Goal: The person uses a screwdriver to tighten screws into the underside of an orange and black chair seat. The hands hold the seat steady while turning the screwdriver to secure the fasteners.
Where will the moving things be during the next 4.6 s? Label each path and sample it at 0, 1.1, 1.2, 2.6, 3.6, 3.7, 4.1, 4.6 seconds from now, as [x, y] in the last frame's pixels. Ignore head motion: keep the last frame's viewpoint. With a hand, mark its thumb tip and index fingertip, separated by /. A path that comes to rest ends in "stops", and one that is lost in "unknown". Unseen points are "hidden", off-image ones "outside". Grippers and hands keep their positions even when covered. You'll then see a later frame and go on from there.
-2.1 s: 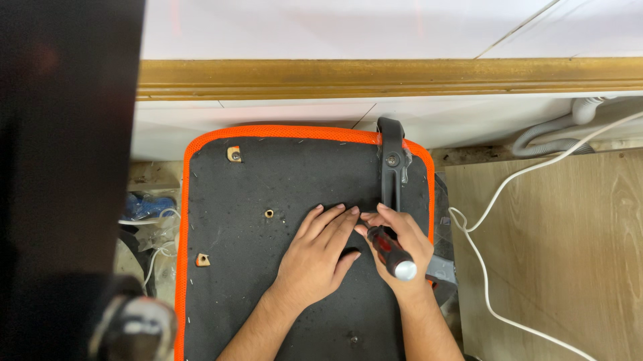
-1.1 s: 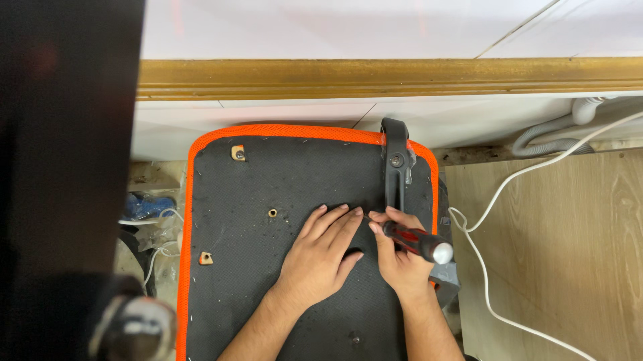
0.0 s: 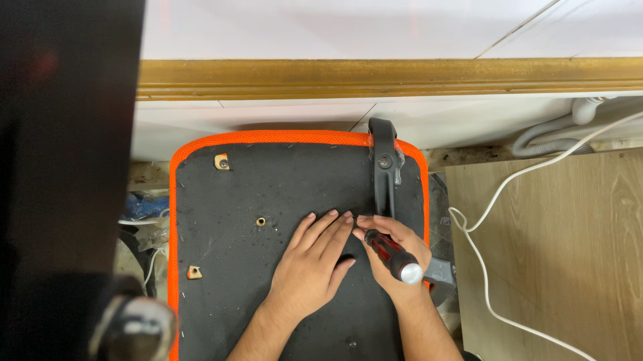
red and black screwdriver: [388, 252] [395, 256] [396, 257] [403, 248] [386, 248] [402, 239] [430, 249] [444, 241]
left hand: [353, 262]/[349, 221] [360, 264]/[357, 226] [360, 264]/[358, 226] [360, 262]/[358, 224] [356, 264]/[353, 224] [358, 264]/[355, 223] [357, 240]/[352, 218] [359, 220]/[355, 214]
right hand: [358, 231]/[379, 214] [361, 232]/[366, 217] [361, 232]/[370, 218] [365, 229]/[373, 218] [366, 232]/[377, 212] [370, 230]/[379, 209] [384, 228]/[399, 207] [395, 221]/[411, 202]

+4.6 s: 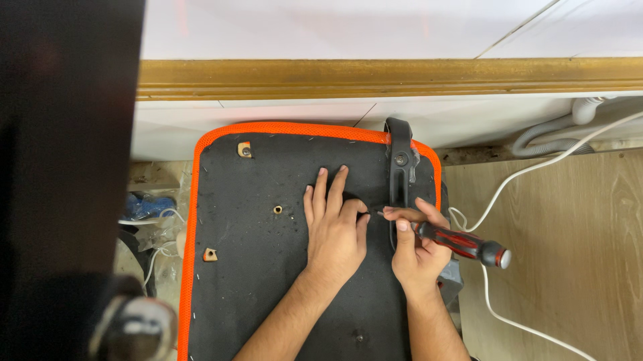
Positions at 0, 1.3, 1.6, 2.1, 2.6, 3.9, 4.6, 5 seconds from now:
red and black screwdriver: [449, 240] [447, 229] [446, 232] [448, 235] [455, 226] [419, 252] [426, 257] [401, 280]
left hand: [365, 218]/[361, 212] [364, 217]/[359, 209] [364, 217]/[360, 210] [368, 216]/[363, 210] [363, 223]/[363, 221] [315, 225]/[320, 217] [318, 234]/[316, 228] [297, 227]/[294, 217]
right hand: [401, 220]/[417, 201] [402, 218]/[417, 194] [400, 219]/[416, 195] [400, 219]/[416, 197] [410, 216]/[422, 196] [375, 235]/[381, 221] [379, 241]/[389, 224] [362, 261]/[369, 243]

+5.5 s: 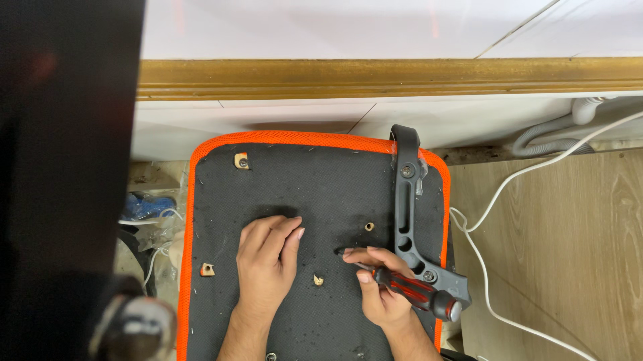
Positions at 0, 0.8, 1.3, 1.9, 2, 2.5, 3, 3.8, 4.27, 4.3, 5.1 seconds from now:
red and black screwdriver: [404, 286] [455, 281] [432, 281] [412, 306] [412, 305] [409, 302] [447, 316] [467, 285] [463, 279] [463, 279] [472, 297]
left hand: [301, 228]/[298, 220] [296, 238]/[296, 229] [295, 243]/[295, 234] [300, 245]/[295, 241] [301, 246]/[296, 242] [305, 248]/[301, 243] [360, 286]/[362, 277] [387, 262]/[388, 252] [383, 259]/[384, 239] [383, 258]/[384, 239] [380, 260]/[378, 243]
right hand: [361, 271]/[369, 247] [412, 262]/[420, 249] [388, 273]/[395, 257] [368, 288]/[391, 267] [366, 288]/[390, 269] [364, 285]/[386, 263] [400, 288]/[431, 270] [446, 279]/[446, 251] [440, 275]/[453, 244] [441, 276]/[454, 244] [450, 294]/[466, 258]

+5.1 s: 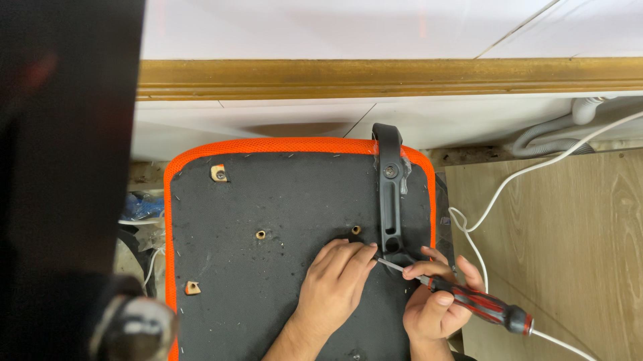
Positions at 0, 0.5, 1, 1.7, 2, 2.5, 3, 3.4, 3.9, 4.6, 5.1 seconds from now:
red and black screwdriver: [467, 299] [455, 281] [462, 279] [435, 289] [434, 272] [441, 272] [437, 272] [434, 270] [419, 270] [419, 256] [414, 257]
left hand: [375, 262]/[372, 245] [357, 241]/[358, 231] [349, 237]/[351, 223] [350, 241]/[359, 213] [361, 256]/[360, 219] [369, 271]/[364, 224] [369, 267]/[362, 218] [369, 269]/[364, 219] [370, 276]/[365, 220] stops
right hand: [446, 296]/[462, 259] [433, 276]/[450, 243] [442, 275]/[455, 242] [417, 293]/[421, 253] [413, 279]/[414, 242] [419, 279]/[422, 241] [417, 280]/[421, 238] [415, 282]/[418, 238] [384, 259]/[398, 233] [375, 235]/[391, 226] [374, 237]/[386, 227]

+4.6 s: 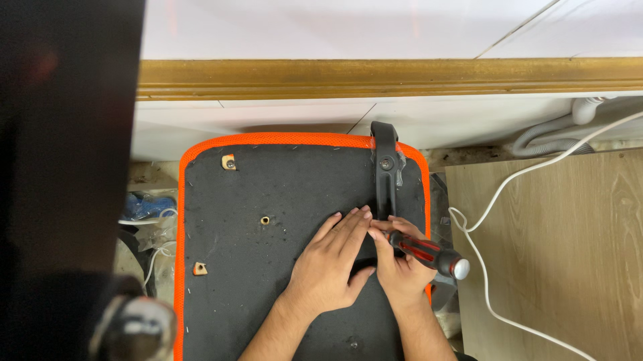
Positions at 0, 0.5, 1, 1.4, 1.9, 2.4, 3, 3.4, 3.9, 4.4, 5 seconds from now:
red and black screwdriver: [419, 250] [414, 251] [415, 240] [412, 242] [417, 247] [418, 256] [411, 264] [419, 259] [408, 264] [407, 257] [407, 265]
right hand: [375, 230]/[391, 221] [375, 232]/[387, 222] [377, 227]/[383, 224] [372, 228]/[377, 220] [374, 229]/[378, 224] [373, 230]/[376, 225] [370, 233]/[375, 226] [372, 231]/[378, 226] [367, 231]/[375, 226] stops

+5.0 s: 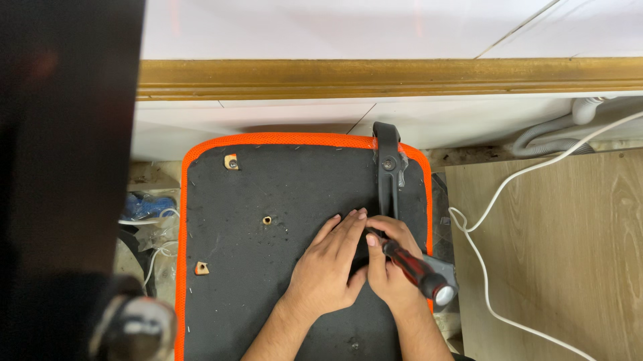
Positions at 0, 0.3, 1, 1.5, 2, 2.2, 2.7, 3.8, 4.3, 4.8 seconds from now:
red and black screwdriver: [408, 265] [416, 248] [409, 274] [404, 265] [406, 263] [404, 274] [402, 261] [412, 265] [412, 268] [413, 259]

